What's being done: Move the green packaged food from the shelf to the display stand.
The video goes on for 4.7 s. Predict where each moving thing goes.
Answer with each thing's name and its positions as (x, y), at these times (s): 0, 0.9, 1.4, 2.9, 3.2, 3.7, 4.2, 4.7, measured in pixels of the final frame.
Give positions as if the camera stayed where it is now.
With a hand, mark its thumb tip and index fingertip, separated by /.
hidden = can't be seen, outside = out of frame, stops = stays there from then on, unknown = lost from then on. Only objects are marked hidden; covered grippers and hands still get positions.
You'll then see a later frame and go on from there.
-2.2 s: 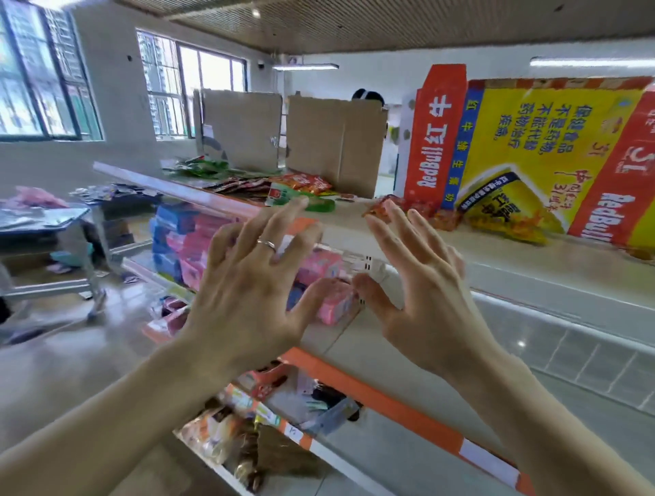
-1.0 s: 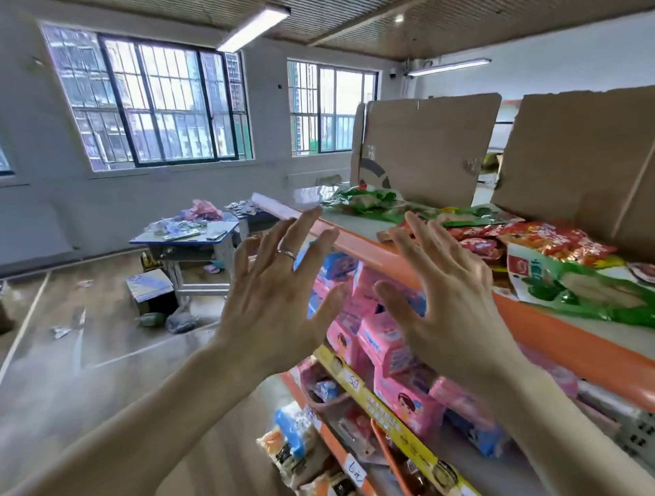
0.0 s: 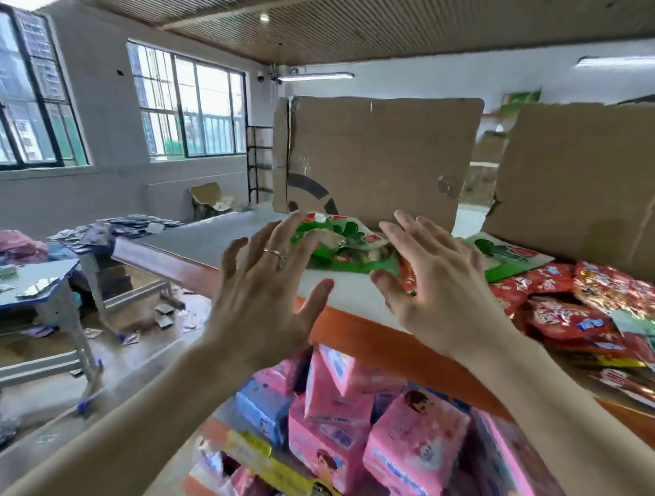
green pickled radish packet: (333, 238) (324, 231) (323, 221) hidden hidden hidden hidden hidden
left hand: (326, 280)/(312, 236) (305, 236)/(309, 212) (307, 185)/(318, 198) unknown
right hand: (371, 270)/(382, 213) (357, 237)/(359, 240) (367, 212)/(364, 226) unknown

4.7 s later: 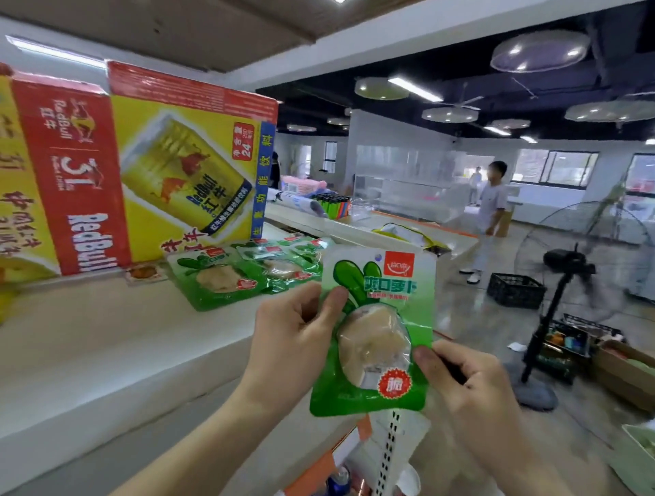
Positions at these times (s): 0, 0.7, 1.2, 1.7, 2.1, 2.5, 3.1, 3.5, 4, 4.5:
green pickled radish packet: (375, 331) (333, 278) (397, 247) (375, 244) (362, 260) (367, 260) (410, 253) (410, 253) hidden hidden
left hand: (343, 288)/(321, 331) (296, 247)/(299, 264) (334, 224)/(330, 238) (317, 230)/(315, 242) (317, 254)/(312, 259) (323, 249)/(319, 259) (366, 239)/(342, 229) (327, 291)/(288, 267) outside unknown
right hand: (415, 350)/(408, 373) (356, 291)/(367, 318) (385, 244)/(403, 263) (375, 237)/(372, 228) (371, 260)/(365, 256) (372, 260)/(368, 257) (363, 242)/(355, 226) (328, 287)/(307, 252) outside unknown

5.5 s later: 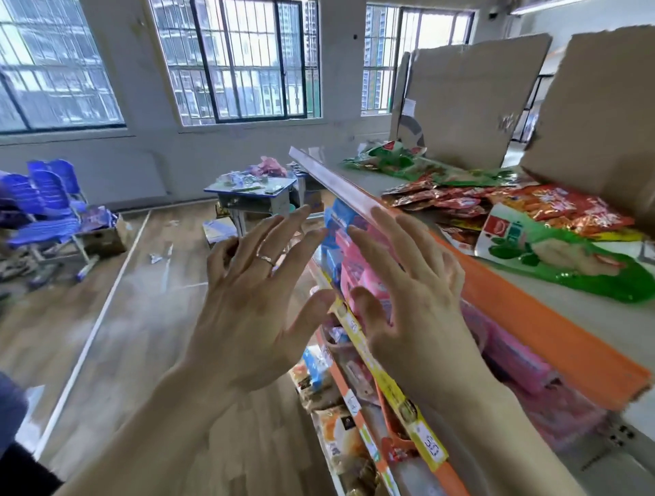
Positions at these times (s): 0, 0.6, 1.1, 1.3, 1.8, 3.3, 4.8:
green pickled radish packet: (389, 155) (389, 155) (389, 155) (389, 155) (389, 155) (389, 145) (379, 140)
left hand: (327, 286)/(321, 232) (263, 224)/(265, 199) (217, 196)/(223, 178) (237, 187)/(243, 171) (291, 152)/(296, 138) (368, 115)/(366, 112) (361, 108)/(358, 114)
right hand: (356, 294)/(352, 233) (283, 221)/(286, 188) (235, 191)/(240, 164) (253, 180)/(260, 161) (299, 151)/(307, 130) (367, 137)/(393, 143) (341, 131)/(351, 143)

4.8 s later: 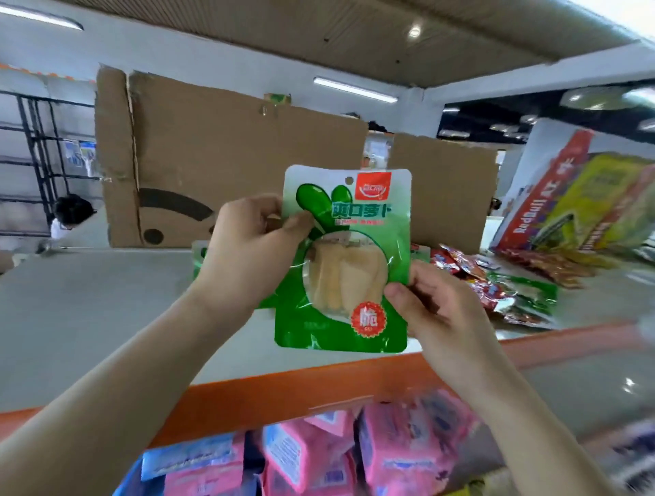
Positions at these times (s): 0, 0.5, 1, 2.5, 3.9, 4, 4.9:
green pickled radish packet: (345, 261) (604, 333) outside outside outside outside outside
left hand: (306, 215)/(316, 229) (609, 270)/(594, 291) outside outside outside outside outside
right hand: (390, 280)/(379, 291) outside/(647, 379) outside outside outside outside outside

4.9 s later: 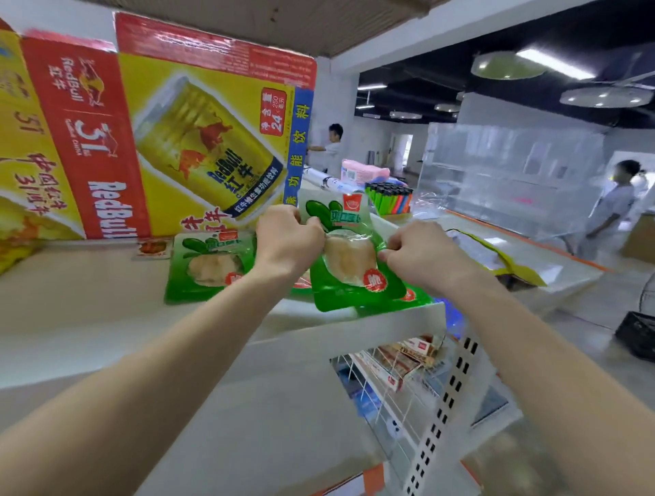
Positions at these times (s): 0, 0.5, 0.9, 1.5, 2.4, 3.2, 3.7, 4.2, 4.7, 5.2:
green pickled radish packet: (348, 254) (296, 267) (294, 280) (293, 282) (287, 278) (290, 287) (287, 283) (304, 289) (304, 289) hidden
left hand: (314, 219)/(311, 239) (263, 233)/(261, 239) (272, 251)/(260, 263) (257, 251)/(250, 262) (232, 257)/(211, 260) (248, 267)/(246, 256) (248, 271)/(247, 259) (278, 270)/(265, 237) (121, 353)/(103, 290) unknown
right hand: (384, 250)/(394, 265) (330, 274)/(346, 278) (285, 286)/(302, 262) (290, 281)/(294, 264) (257, 285)/(258, 243) (266, 285)/(265, 256) (264, 282)/(267, 264) (290, 271)/(287, 230) (159, 347)/(169, 268) unknown

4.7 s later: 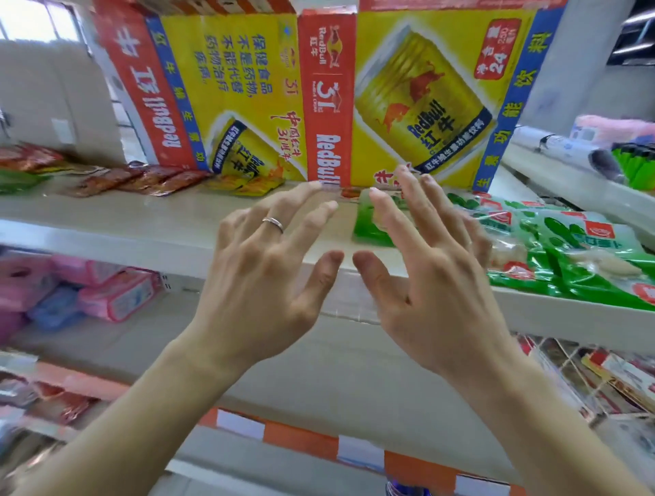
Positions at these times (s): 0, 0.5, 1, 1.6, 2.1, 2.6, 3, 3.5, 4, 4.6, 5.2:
left hand: (335, 248)/(329, 202) outside outside outside outside outside outside outside outside outside outside
right hand: (361, 252)/(377, 193) outside outside outside outside outside outside outside outside outside outside

